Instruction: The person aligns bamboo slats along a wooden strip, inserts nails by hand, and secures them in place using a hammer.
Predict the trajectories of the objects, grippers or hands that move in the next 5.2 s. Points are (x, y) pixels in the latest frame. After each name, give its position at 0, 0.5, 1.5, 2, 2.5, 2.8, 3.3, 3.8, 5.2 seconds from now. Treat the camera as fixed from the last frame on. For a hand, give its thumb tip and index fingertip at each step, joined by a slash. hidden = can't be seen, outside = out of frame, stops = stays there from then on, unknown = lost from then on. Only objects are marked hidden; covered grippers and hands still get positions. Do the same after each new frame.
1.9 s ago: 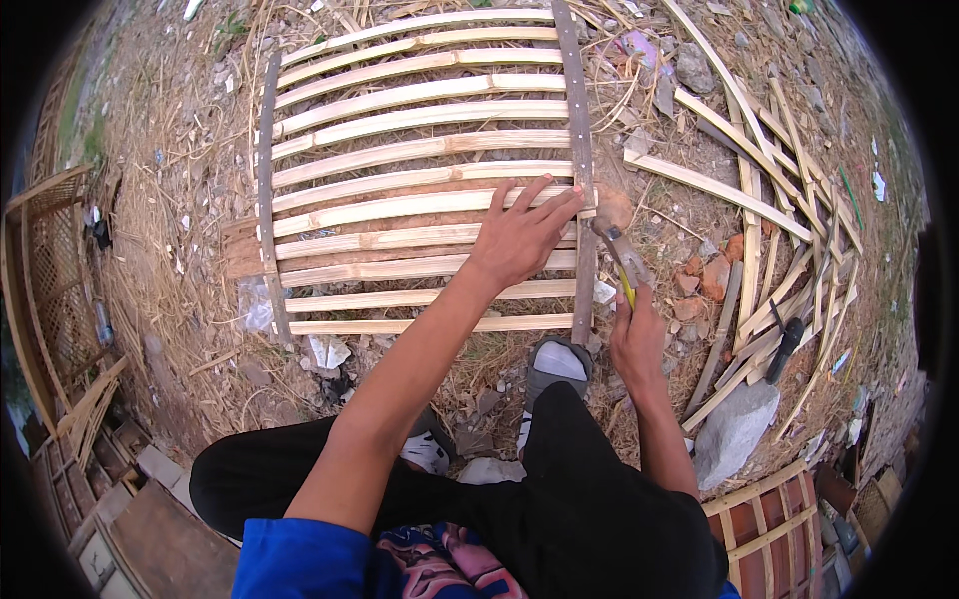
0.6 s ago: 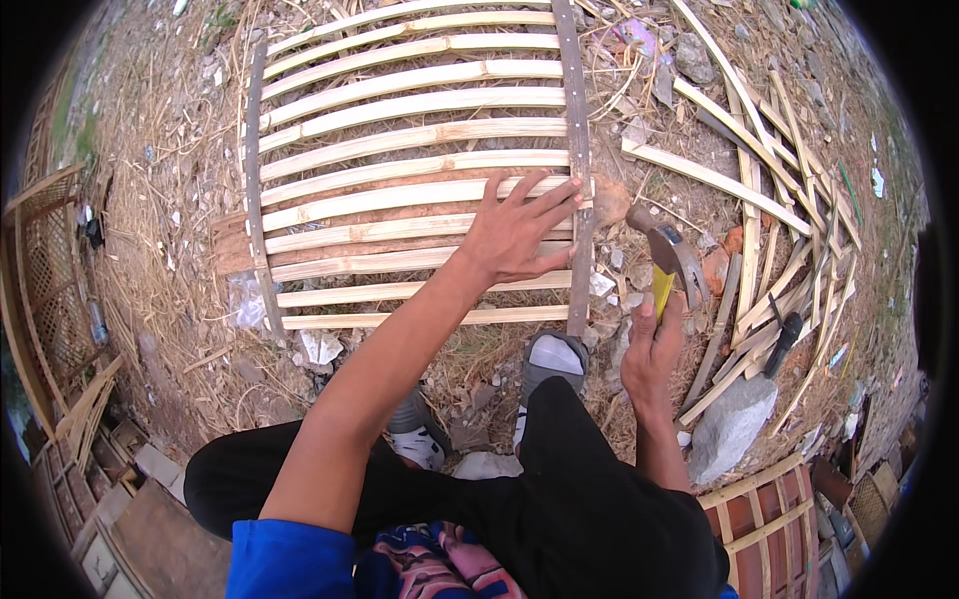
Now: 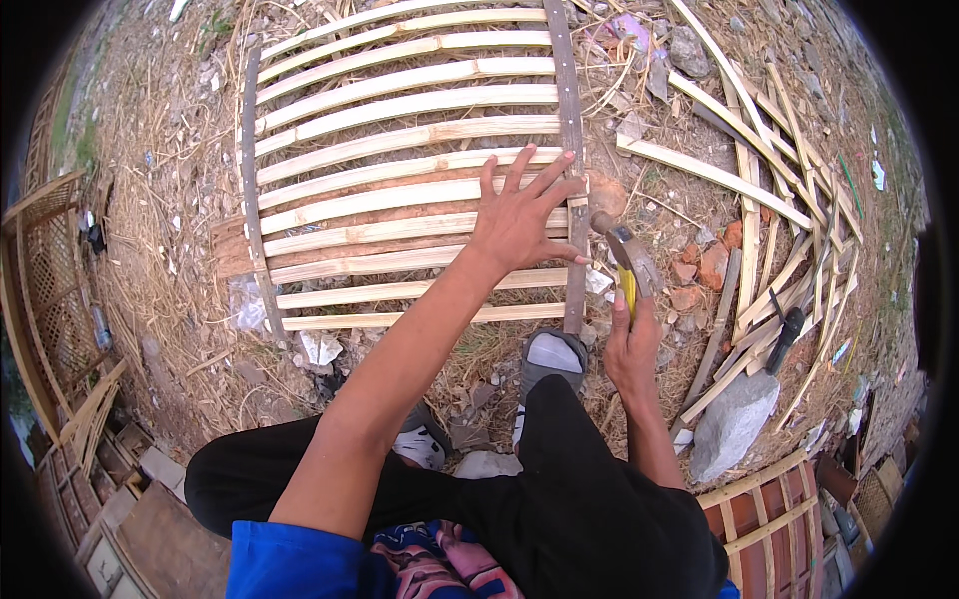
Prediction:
claw hammer with yellow and black handle: (628, 285) (686, 330) (634, 277) (663, 313) (634, 283) (714, 353) (629, 269) (642, 248) hidden
bamboo slat panel: (412, 159) hidden hidden hidden hidden (408, 172) (414, 172) (404, 158) (318, 426)
right hand: (621, 298)/(625, 286) (651, 315)/(653, 294) (633, 281)/(634, 277) (634, 306)/(647, 284) (635, 282)/(643, 271) (680, 310)/(680, 288) (635, 275)/(643, 272) (634, 258)/(645, 255) (661, 180)/(677, 112)

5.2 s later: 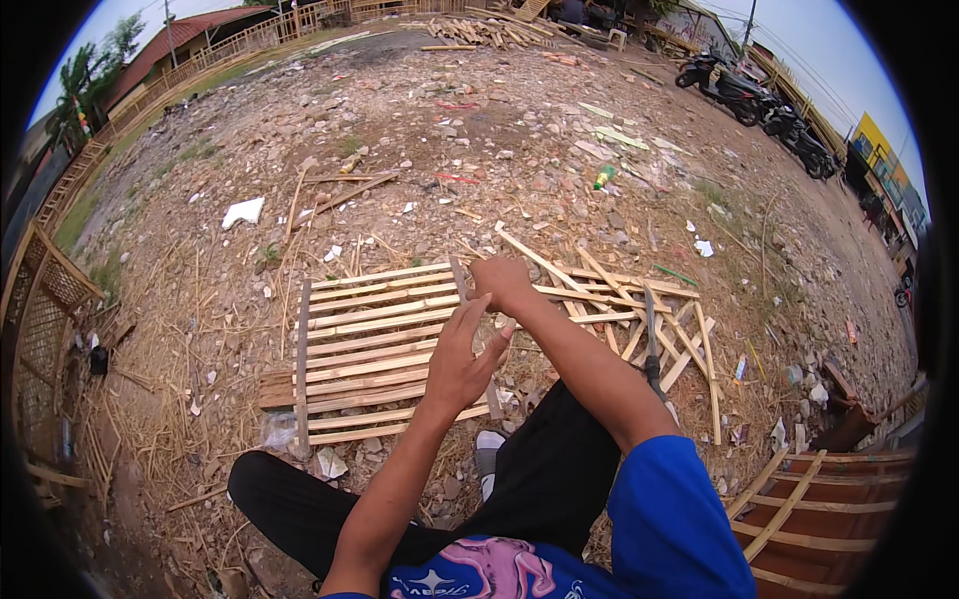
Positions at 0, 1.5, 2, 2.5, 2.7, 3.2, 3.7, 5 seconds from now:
bamboo slat panel: (384, 347) (384, 347) (384, 347) (384, 347) (393, 346) (400, 340) (394, 317) (396, 256)
left hand: (504, 331)/(485, 297) (522, 382)/(494, 340) (535, 400)/(526, 346) (443, 441)/(435, 411) (438, 445)/(434, 414) (445, 424)/(434, 415) (430, 360)/(418, 350) (388, 263)/(392, 242)
right hand: (478, 293)/(482, 278) (440, 296)/(463, 302) (443, 308)/(459, 309) (468, 292)/(477, 289) (468, 288)/(481, 288) (480, 288)/(488, 287) (509, 304)/(487, 290) (470, 247)/(472, 229)

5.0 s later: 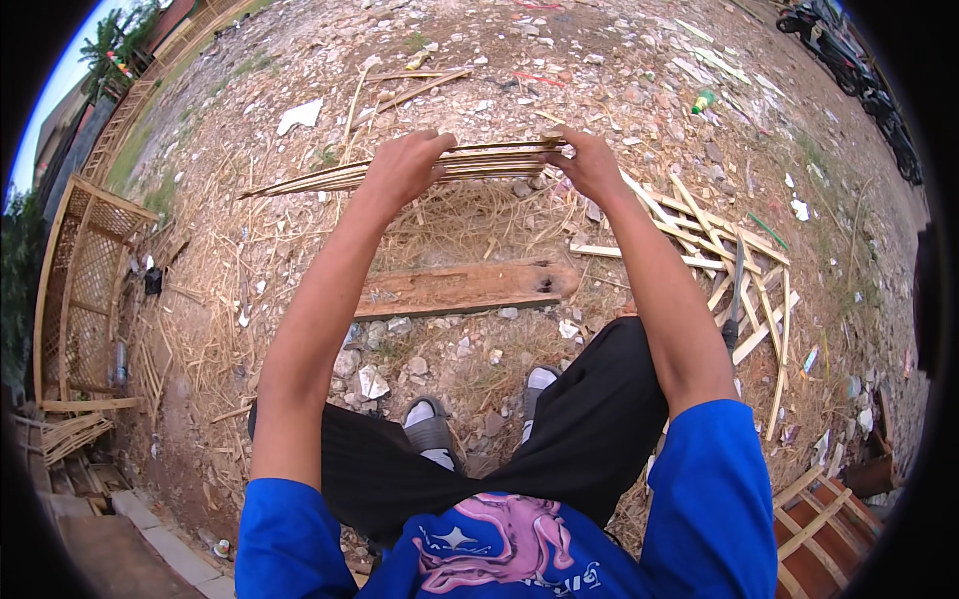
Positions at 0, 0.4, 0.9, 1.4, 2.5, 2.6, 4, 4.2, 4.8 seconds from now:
bamboo slat panel: (450, 165) (451, 164) (453, 169) (412, 165) (335, 199) (338, 194) (427, 274) (430, 277) (450, 298)
left hand: (442, 171)/(447, 146) (438, 162)/(451, 144) (438, 174)/(452, 149) (402, 160)/(417, 129) (371, 290)/(394, 285) (371, 289)/(393, 284) (387, 280)/(366, 264) (387, 268)/(376, 253) (344, 165)/(338, 161)
right hand: (545, 157)/(549, 136) (545, 167)/(542, 147) (539, 171)/(539, 152) (501, 165)/(497, 150) (579, 157)/(592, 145) (580, 157)/(593, 148) (582, 389)/(575, 396) stops

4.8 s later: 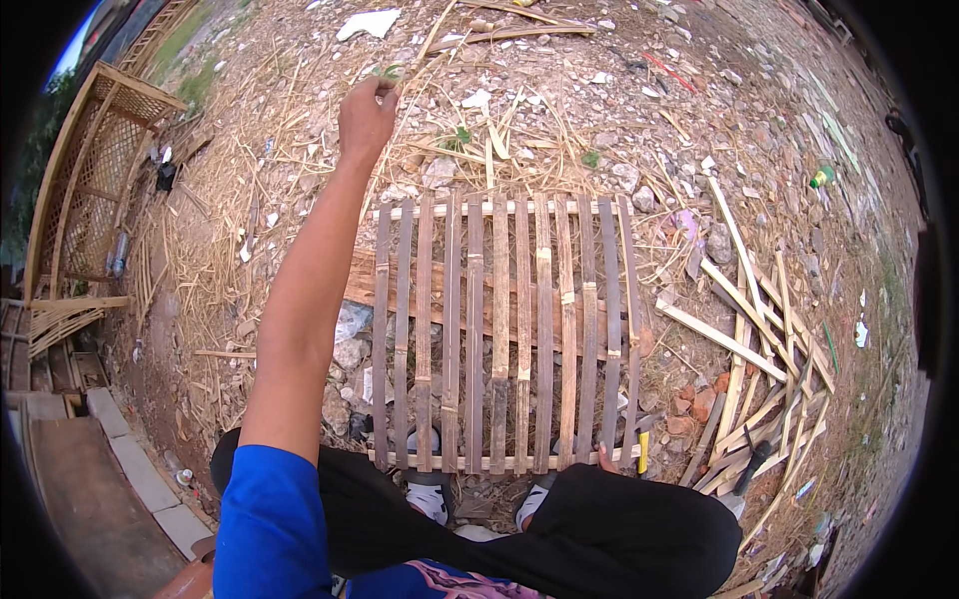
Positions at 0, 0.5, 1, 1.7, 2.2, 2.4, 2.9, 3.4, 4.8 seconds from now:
bamboo slat panel: (503, 329) (506, 324) (512, 327) (509, 326) (509, 329) (509, 331) (504, 311) (544, 243) (547, 237)
left hand: (407, 100)/(399, 92) (502, 403)/(513, 385) (516, 482)/(549, 446) (517, 457)/(551, 428) (515, 449)/(546, 431) (512, 454)/(547, 437) (513, 462)/(552, 451) (528, 342)/(569, 333) (563, 321)/(563, 282)
right hand: (593, 446)/(583, 447) (590, 450)/(581, 447) (603, 432)/(590, 429) (606, 429)/(591, 418) (616, 428)/(589, 416) (604, 434)/(580, 422) (606, 440)/(582, 422) (628, 335)/(614, 318) (626, 474)/(644, 460)

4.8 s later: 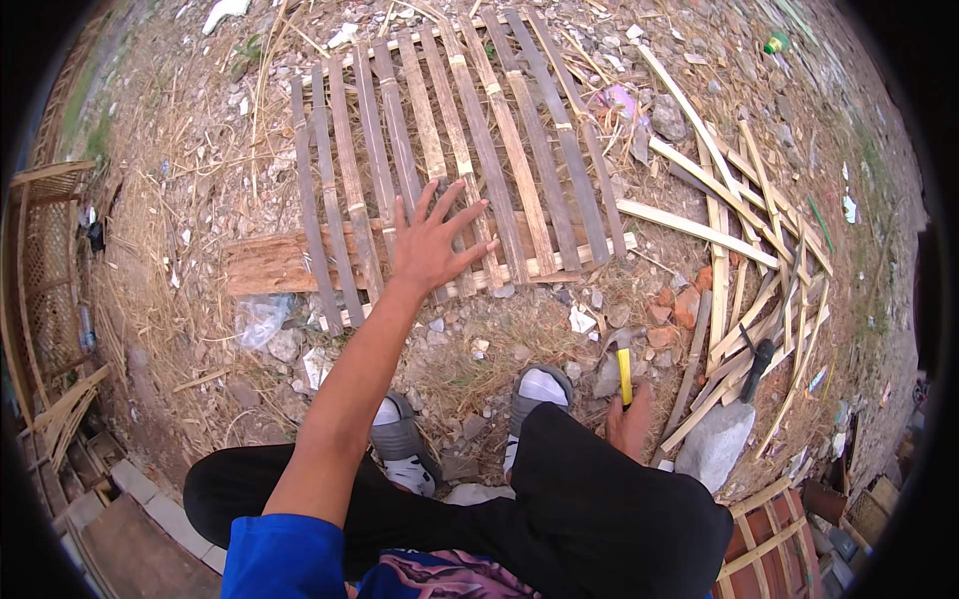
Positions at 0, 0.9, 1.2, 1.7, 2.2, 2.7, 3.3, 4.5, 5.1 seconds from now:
claw hammer with yellow and black handle: (625, 380) (605, 309) (614, 308) (606, 307) (642, 322) (660, 368) (563, 322) (595, 314) (642, 325)
right hand: (616, 401)/(634, 382) (595, 325)/(586, 321) (604, 327)/(598, 322) (591, 324)/(592, 322) (612, 330)/(614, 313) (615, 356)/(628, 326) (559, 340)/(565, 346) (581, 328)/(580, 337) (626, 339)/(616, 342)

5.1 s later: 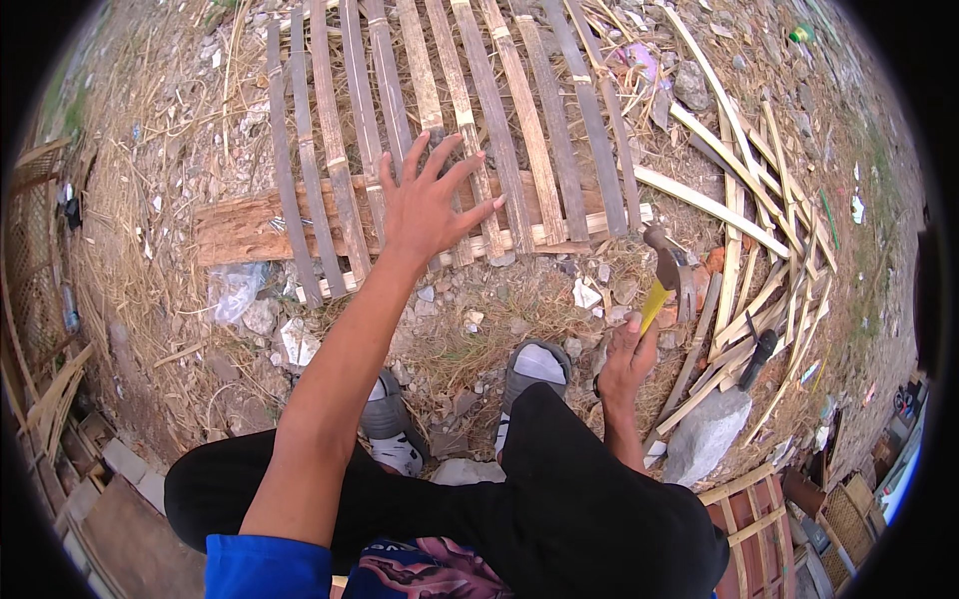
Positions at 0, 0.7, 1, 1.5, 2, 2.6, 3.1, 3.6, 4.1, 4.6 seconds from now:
claw hammer with yellow and black handle: (652, 307) (634, 355) (638, 334) hidden hidden hidden hidden hidden hidden hidden
left hand: (497, 204)/(478, 160) (562, 253)/(567, 208) (574, 248)/(572, 200) (582, 247)/(583, 199) (582, 246)/(590, 205) (589, 248)/(589, 200) (586, 246)/(585, 198) (587, 248)/(593, 209) (586, 247)/(590, 209) (590, 248)/(579, 190)
right hand: (634, 320)/(622, 321) (627, 361)/(643, 345) (626, 316)/(640, 301) (610, 234)/(619, 214) (609, 239)/(612, 211) (605, 239)/(614, 216) stops

